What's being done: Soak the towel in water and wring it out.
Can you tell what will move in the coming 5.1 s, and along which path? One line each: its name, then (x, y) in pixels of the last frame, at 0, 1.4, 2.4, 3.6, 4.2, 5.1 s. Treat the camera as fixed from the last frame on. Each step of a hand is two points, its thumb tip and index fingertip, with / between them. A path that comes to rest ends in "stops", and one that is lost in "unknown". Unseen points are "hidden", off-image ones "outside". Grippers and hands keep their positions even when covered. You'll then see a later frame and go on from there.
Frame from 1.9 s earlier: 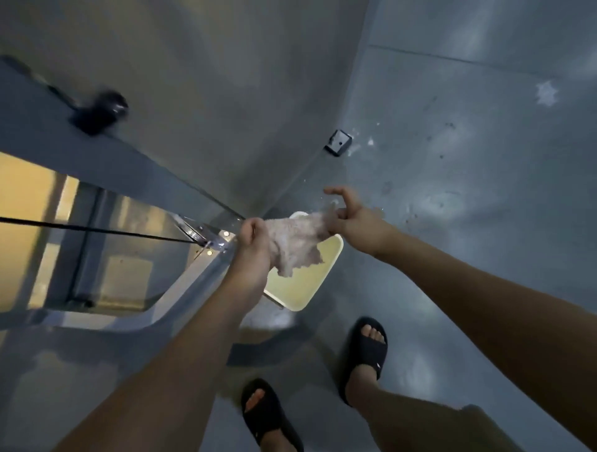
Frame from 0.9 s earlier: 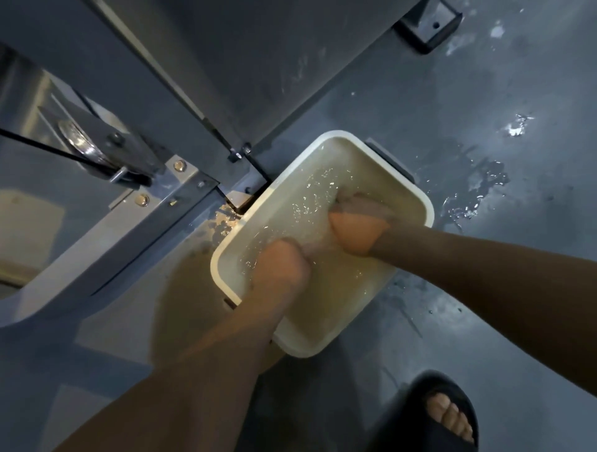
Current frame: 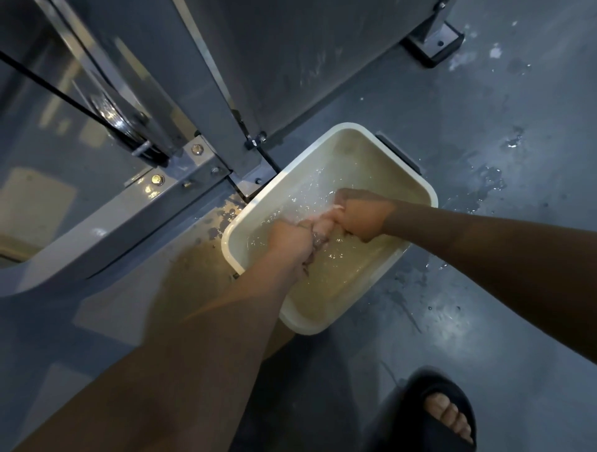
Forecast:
small pale pink towel: (319, 229) (317, 234) (318, 242) (307, 239) (323, 215) (313, 231)
left hand: (306, 223)/(306, 231) (310, 231)/(316, 232) (325, 222)/(337, 233) (312, 228)/(319, 229) (311, 209)/(320, 219) (315, 228)/(319, 222)
right hand: (331, 217)/(338, 225) (333, 229)/(346, 232) (316, 211)/(325, 238) (301, 210)/(313, 246) (344, 211)/(357, 202) (330, 225)/(331, 230)

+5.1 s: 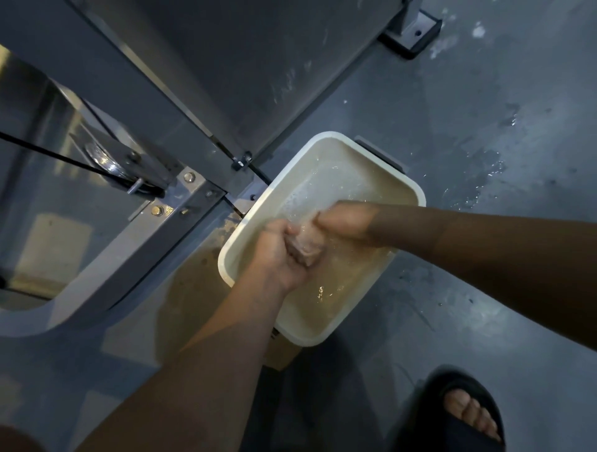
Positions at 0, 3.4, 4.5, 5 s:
small pale pink towel: (307, 241) (320, 247) (291, 235) (310, 239)
right hand: (324, 233)/(325, 238) (321, 232)/(320, 233) (283, 229)/(306, 253) (306, 204)/(320, 209)

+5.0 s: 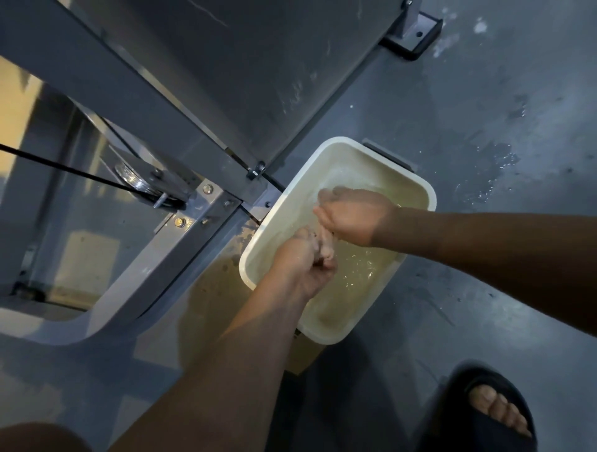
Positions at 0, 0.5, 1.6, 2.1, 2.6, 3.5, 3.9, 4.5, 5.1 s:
small pale pink towel: (325, 241) (312, 260) (318, 266) (323, 255) (314, 252) (332, 214) (341, 228) (336, 226) (330, 218)
left hand: (314, 241)/(324, 240) (311, 254)/(314, 250) unknown
right hand: (319, 207)/(332, 212) (301, 242)/(325, 266) (295, 234)/(322, 269) (332, 229)/(343, 224) (306, 244)/(316, 248) (344, 213)/(336, 226) (342, 230)/(327, 224) (343, 246)/(343, 255) (339, 236)/(346, 232)

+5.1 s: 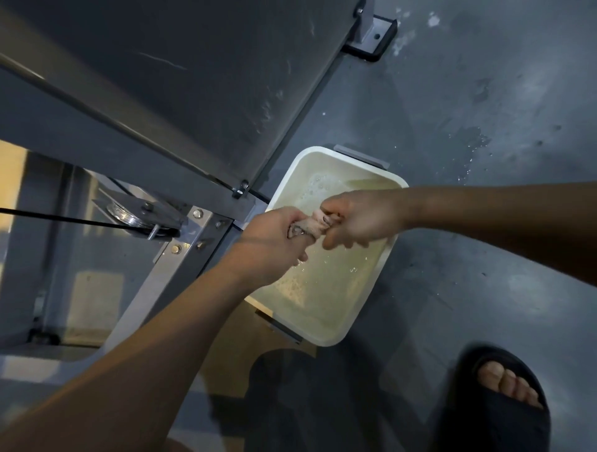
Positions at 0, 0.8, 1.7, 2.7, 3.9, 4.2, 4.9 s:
small pale pink towel: (312, 225) (307, 254) (324, 234) (313, 242) (305, 249) (308, 250) (311, 225)
left hand: (310, 234)/(310, 229) (299, 250)/(287, 262) (309, 254)/(320, 230) (319, 249)/(310, 255) (308, 278)/(291, 268) (311, 274)/(295, 271) (291, 234)/(286, 227)
right hand: (323, 241)/(330, 235) (300, 247)/(321, 244) (331, 274)/(347, 246) (323, 236)/(338, 237) (314, 237)/(320, 242) (316, 235)/(325, 240) (313, 239)/(327, 234)

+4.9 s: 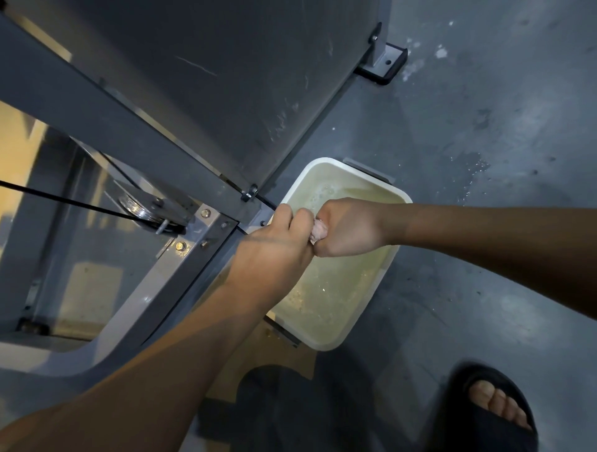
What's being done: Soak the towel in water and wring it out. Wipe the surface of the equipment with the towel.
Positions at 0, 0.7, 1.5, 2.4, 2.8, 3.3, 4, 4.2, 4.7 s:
small pale pink towel: (318, 230) (318, 232) (318, 239) (315, 236) (267, 219) hidden hidden hidden hidden
left hand: (297, 237)/(294, 230) (343, 270)/(315, 250) (324, 263)/(316, 267) (300, 237)/(303, 235) (260, 243)/(269, 204) unknown
right hand: (319, 244)/(333, 239) (330, 214)/(339, 220) (318, 224)/(321, 228) (329, 240)/(334, 232) (306, 166)/(312, 161) unknown

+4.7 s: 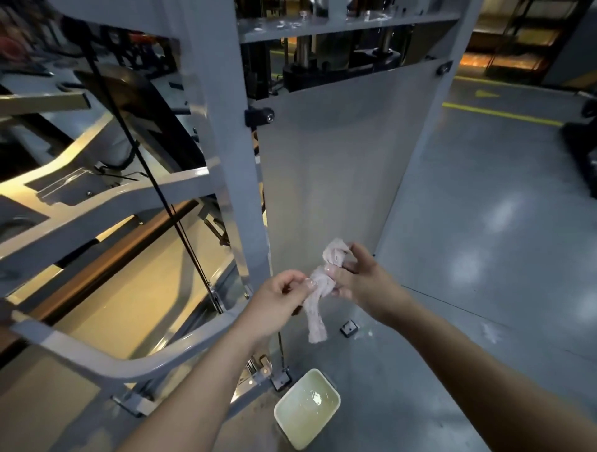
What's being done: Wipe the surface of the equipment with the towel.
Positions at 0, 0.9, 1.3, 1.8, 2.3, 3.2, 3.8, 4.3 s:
small pale pink towel: (322, 284) (363, 246) (357, 258) (352, 251) (344, 279) (345, 239) (334, 197) (310, 127)
left hand: (312, 282)/(315, 288) (335, 238)/(343, 251) (353, 241)/(346, 242) (318, 245)/(315, 232) (318, 280)/(305, 248) (322, 233)/(318, 235) (317, 180)/(332, 188) (290, 111)/(291, 104)
right hand: (326, 270)/(332, 263) (370, 240)/(366, 215) (359, 244)/(364, 248) (374, 225)/(377, 222) (361, 255)/(347, 217) (363, 214)/(385, 215) (324, 202)/(345, 197) (302, 143)/(292, 107)

